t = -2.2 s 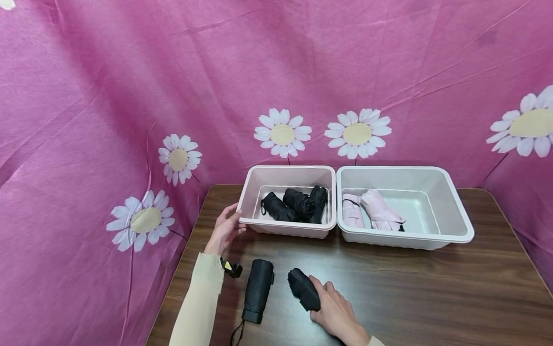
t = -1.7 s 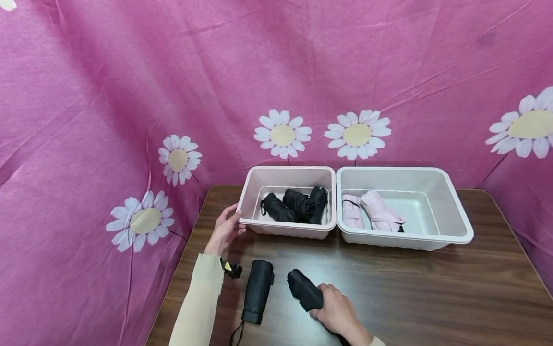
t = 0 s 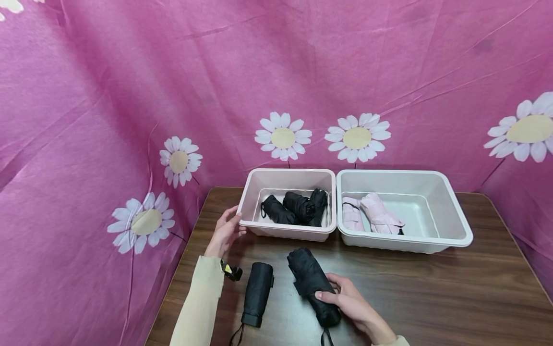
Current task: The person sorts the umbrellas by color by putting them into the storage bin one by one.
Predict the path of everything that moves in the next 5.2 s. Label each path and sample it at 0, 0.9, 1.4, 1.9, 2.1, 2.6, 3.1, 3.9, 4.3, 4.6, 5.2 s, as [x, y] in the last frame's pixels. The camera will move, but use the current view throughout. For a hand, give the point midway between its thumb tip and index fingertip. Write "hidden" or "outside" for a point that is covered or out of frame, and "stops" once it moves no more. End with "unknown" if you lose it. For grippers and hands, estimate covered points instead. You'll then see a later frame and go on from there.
black folded umbrella: [314, 286] [324, 253] [326, 226] [330, 207] [330, 202] [323, 192] [309, 189] [288, 193] [282, 195] [279, 195] [262, 202]
right hand: [321, 291] [333, 259] [336, 236] [340, 214] [339, 210] [329, 201] [314, 196] [295, 199] stops

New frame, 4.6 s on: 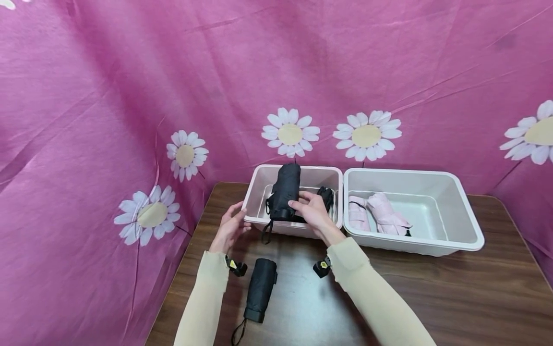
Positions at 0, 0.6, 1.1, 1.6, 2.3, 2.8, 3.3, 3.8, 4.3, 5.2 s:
black folded umbrella: [285, 192] [267, 199] stops
black folded umbrella: [260, 290] [260, 290] [260, 290] [260, 290] [260, 290] [260, 290] [264, 293] [271, 302] [275, 307] [286, 295]
right hand: [297, 198] [297, 199] [296, 200] [281, 225] [265, 291] [265, 300] [265, 295] [272, 299] [280, 305] [294, 297]

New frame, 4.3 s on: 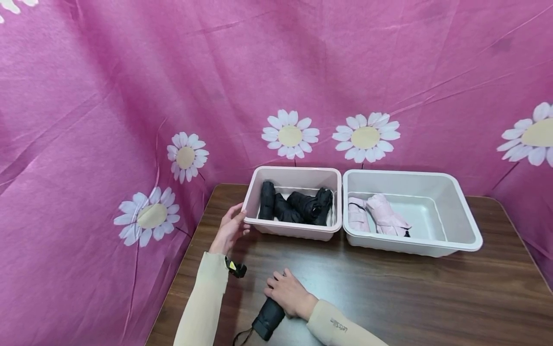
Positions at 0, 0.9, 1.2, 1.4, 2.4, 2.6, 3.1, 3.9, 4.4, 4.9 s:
black folded umbrella: [275, 309] [286, 296] [294, 284] [297, 282] [297, 263] [299, 257] [312, 242] [326, 211] [326, 196] [318, 191]
right hand: [280, 306] [294, 298] [301, 289] [304, 286] [307, 269] [307, 263] [316, 247] [331, 217] [330, 201] [321, 193]

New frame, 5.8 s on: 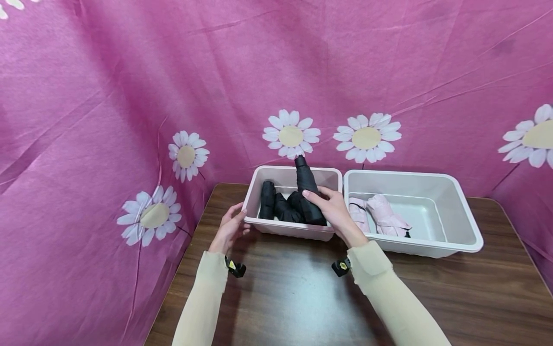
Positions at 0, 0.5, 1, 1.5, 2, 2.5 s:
black folded umbrella: [309, 191] [308, 193] [307, 193] [293, 205] stops
right hand: [312, 190] [311, 190] [314, 188] [314, 201] [327, 201] [351, 204]

